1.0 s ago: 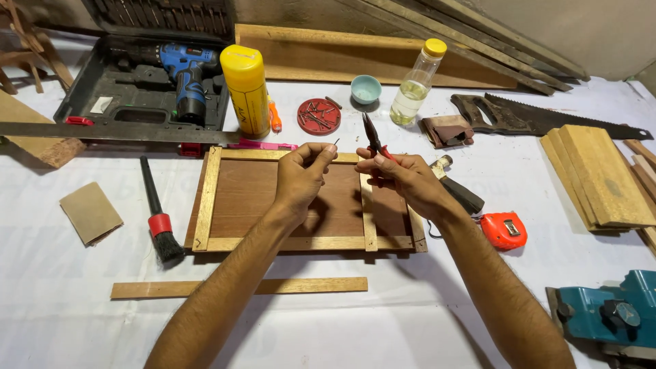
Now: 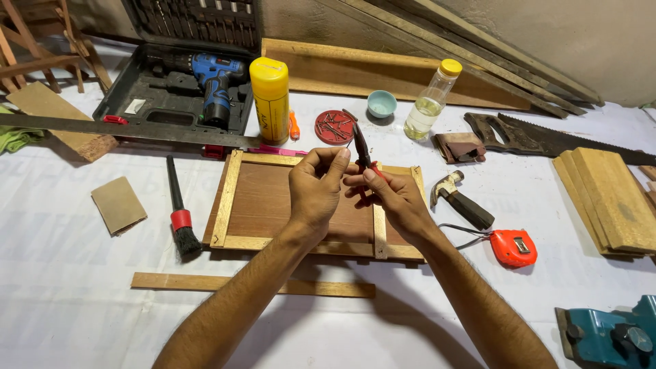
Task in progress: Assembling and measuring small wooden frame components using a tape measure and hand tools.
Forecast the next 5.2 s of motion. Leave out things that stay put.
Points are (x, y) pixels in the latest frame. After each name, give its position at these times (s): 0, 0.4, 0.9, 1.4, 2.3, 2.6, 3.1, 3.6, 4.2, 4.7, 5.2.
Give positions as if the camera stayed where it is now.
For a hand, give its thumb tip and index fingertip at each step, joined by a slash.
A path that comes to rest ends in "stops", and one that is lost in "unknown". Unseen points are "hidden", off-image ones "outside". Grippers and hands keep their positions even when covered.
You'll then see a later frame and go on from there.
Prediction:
red-handled pliers: (366, 160) (364, 165) (363, 165) (370, 166) (413, 158) (408, 149) (397, 123) (392, 136) (395, 126) stops
small metal nail: (348, 145) (349, 148) (347, 144) (356, 147) (406, 131) (401, 121) (372, 115) (350, 110) hidden hidden hidden
left hand: (345, 151)/(348, 155) (347, 156)/(349, 160) (347, 152)/(347, 159) (354, 154)/(356, 161) (406, 136)/(404, 142) (402, 126)/(399, 132) (372, 120)/(371, 123) (350, 112)/(345, 117) (350, 127)/(355, 124) (352, 129)/(354, 121) (372, 102)/(371, 101)
right hand: (371, 174)/(348, 179) (365, 179)/(346, 187) (372, 177)/(349, 190) (373, 179)/(353, 187) (417, 166)/(396, 179) (410, 155)/(399, 175) (404, 124)/(400, 150) (393, 141)/(403, 140) (389, 130)/(396, 131) (413, 128)/(416, 126) (392, 141)/(399, 125)

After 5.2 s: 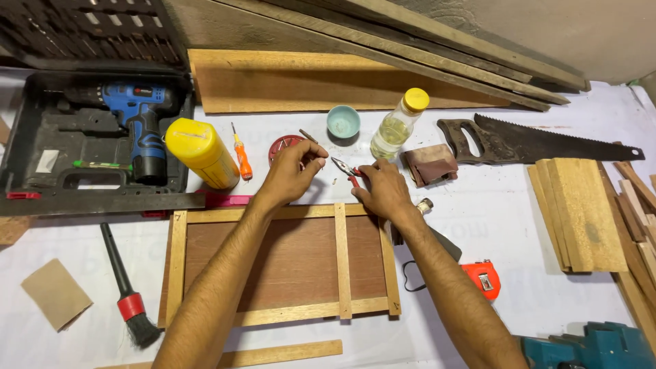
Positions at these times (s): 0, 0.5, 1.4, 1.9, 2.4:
small metal nail: (324, 158) (323, 180) (386, 250) (329, 230) (329, 221)
black-handled claw hammer: (439, 237) (439, 237) (439, 237) (422, 229) (471, 209)
left hand: (323, 161)/(323, 157) (322, 179)/(321, 175) (387, 252)/(385, 245) (328, 224)/(325, 220) (325, 223)/(327, 218)
right hand: (353, 191)/(360, 169) (368, 186)/(371, 178) (446, 255)/(444, 238) (424, 250)/(438, 238) (450, 231)/(461, 235)

